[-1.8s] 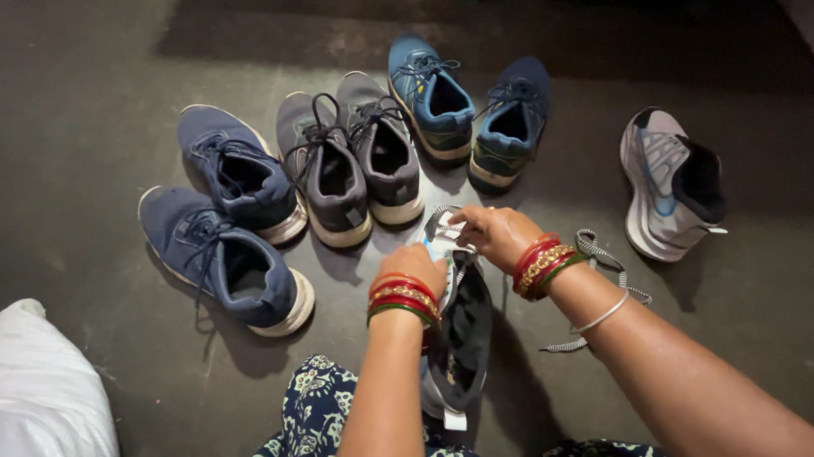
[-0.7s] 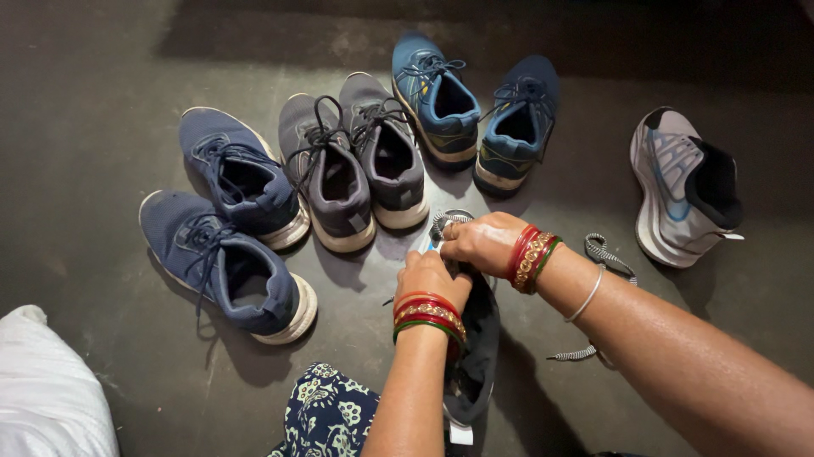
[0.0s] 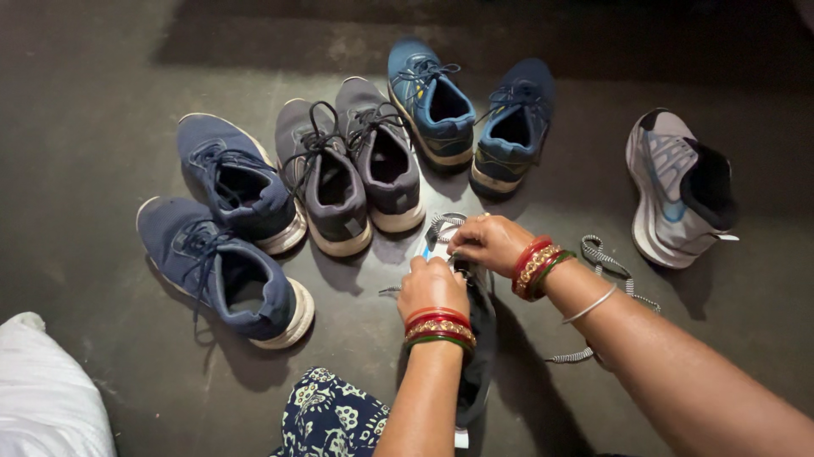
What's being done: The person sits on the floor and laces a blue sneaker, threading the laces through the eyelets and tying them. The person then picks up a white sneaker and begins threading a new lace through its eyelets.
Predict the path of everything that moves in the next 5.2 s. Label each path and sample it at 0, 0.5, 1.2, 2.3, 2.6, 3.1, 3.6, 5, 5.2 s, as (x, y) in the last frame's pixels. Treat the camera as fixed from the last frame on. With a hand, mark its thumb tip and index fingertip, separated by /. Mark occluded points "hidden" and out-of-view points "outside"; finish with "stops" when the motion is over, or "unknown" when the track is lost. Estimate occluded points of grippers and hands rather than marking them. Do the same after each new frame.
white sneaker with blue accents: (455, 322) (432, 302) (432, 279) (436, 281) (435, 281) (433, 277) (442, 283) (442, 310) (441, 309)
black-and-white striped shoelace: (445, 228) (461, 262) (481, 259) (487, 262) (486, 262) (476, 256) (477, 240) (464, 261) (455, 262)
left hand: (460, 277)/(440, 273) (442, 266)/(443, 266) (463, 253)/(460, 264) (471, 258)/(468, 265) (471, 256)/(468, 263) (465, 248)/(456, 253) (459, 251)/(458, 230) (440, 266)/(443, 261) (435, 264)/(437, 259)
right hand: (457, 252)/(452, 248) (459, 246)/(458, 242) (489, 233)/(484, 232) (492, 239)/(487, 234) (486, 242)/(479, 236) (486, 248)/(468, 225) (480, 256)/(477, 247) (453, 274)/(455, 277) (462, 271)/(465, 269)

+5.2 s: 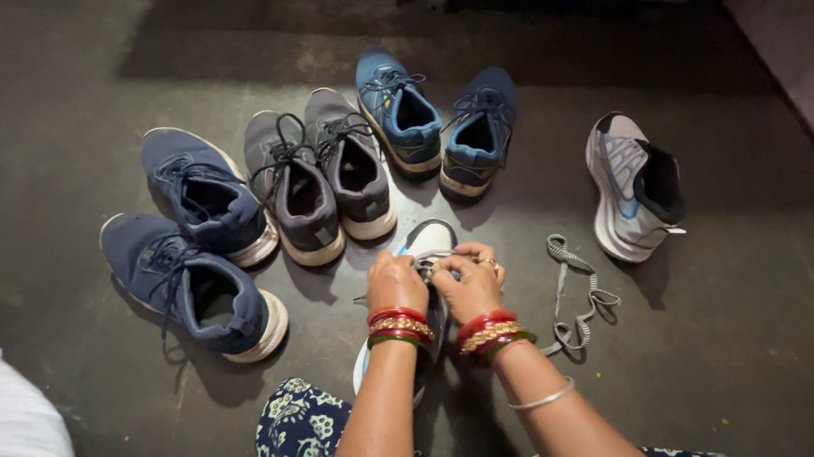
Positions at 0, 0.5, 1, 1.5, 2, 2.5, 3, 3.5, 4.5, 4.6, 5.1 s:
black-and-white striped shoelace: (430, 264) (508, 204) (566, 205) (421, 249) (420, 252) (429, 260) (434, 266) (416, 280) (439, 272) (442, 276) (461, 298)
left hand: (410, 267)/(412, 262) (407, 262)/(409, 255) (406, 261)/(405, 251) (411, 262)/(407, 249) (408, 262)/(405, 250) (390, 288)/(397, 283) (398, 293)/(391, 292) (363, 285)/(364, 292) (414, 296)/(414, 264) (413, 296)/(413, 261) (419, 290)/(419, 278)
right hand: (437, 272)/(440, 270) (692, 133)/(687, 122) (724, 71)/(704, 67) (434, 260)/(435, 257) (435, 261)/(436, 261) (447, 284)/(458, 264) (433, 325)/(463, 296) (448, 320)/(454, 305) (450, 281)/(450, 274) (455, 280)/(456, 276) (492, 252)/(479, 242)

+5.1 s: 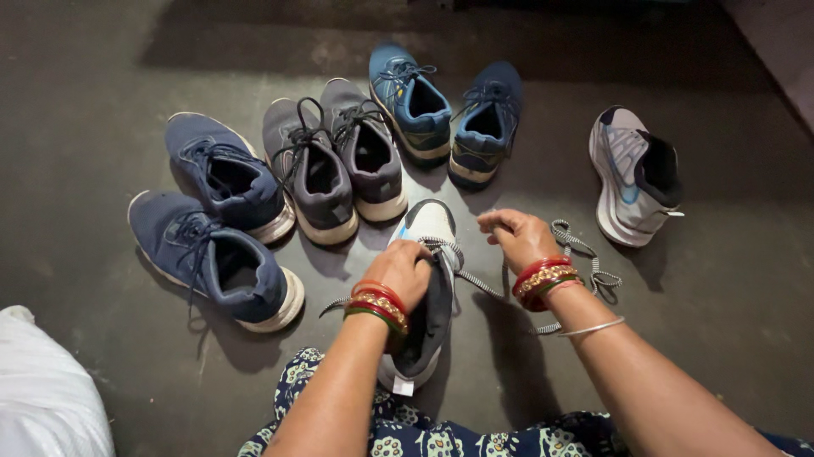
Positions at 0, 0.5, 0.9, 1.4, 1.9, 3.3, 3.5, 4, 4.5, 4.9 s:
white sneaker with blue accents: (420, 294) (433, 268) (437, 264) (440, 266) (439, 269) (433, 271) (435, 268) (430, 278) (410, 287) (404, 302)
black-and-white striped shoelace: (464, 270) (461, 259) (463, 260) (446, 243) (446, 244) (449, 244) (448, 245) (448, 257) (420, 235) (344, 249)
left hand: (426, 261)/(425, 251) (443, 261)/(433, 249) (440, 264)/(435, 246) (437, 269)/(438, 247) (436, 268)/(438, 249) (438, 253)/(438, 252) (436, 253)/(436, 249) (424, 254)/(431, 247) (374, 185)/(381, 187) (151, 187)/(141, 179)
right hand: (494, 227)/(482, 219) (479, 233)/(472, 227) (488, 245)/(474, 239) (460, 251)/(453, 246) (460, 249)/(457, 246) (458, 252)/(456, 246) (454, 260)/(457, 237) (441, 274)/(440, 240) (445, 267)/(451, 231) (452, 274)/(467, 236)

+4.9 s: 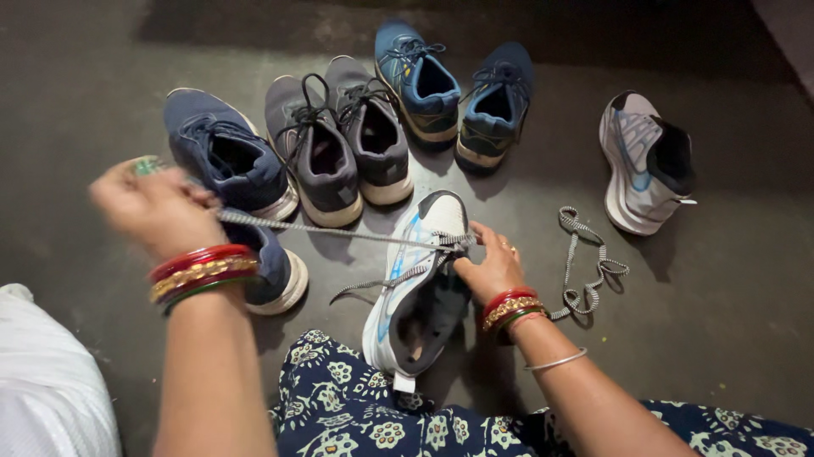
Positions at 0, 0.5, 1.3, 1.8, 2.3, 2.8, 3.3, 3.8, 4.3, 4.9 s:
white sneaker with blue accents: (416, 287) (420, 282) (433, 286) (433, 286) (433, 286) (424, 286) (426, 285) (429, 285) (429, 282) (419, 285)
black-and-white striped shoelace: (350, 235) (309, 242) (418, 246) (465, 219) (469, 267) (527, 257) (541, 246) (450, 239) (456, 250) (455, 266)
left hand: (153, 167)/(142, 159) outside/(33, 194) (390, 201)/(385, 198) (473, 169)/(490, 148) (426, 152)/(430, 123) (403, 264)/(389, 225) (422, 260)/(424, 241) (426, 257)/(438, 241) (432, 254)/(450, 237) (426, 266)/(424, 257)
right hand: (458, 262)/(474, 223) (462, 260)/(472, 227) (469, 262)/(476, 243) (480, 199)/(470, 173) (526, 194)/(514, 187) (702, 170)/(689, 164) (728, 177)/(735, 159) (468, 249)/(462, 229) (465, 258)/(464, 240) (472, 245)/(466, 245)

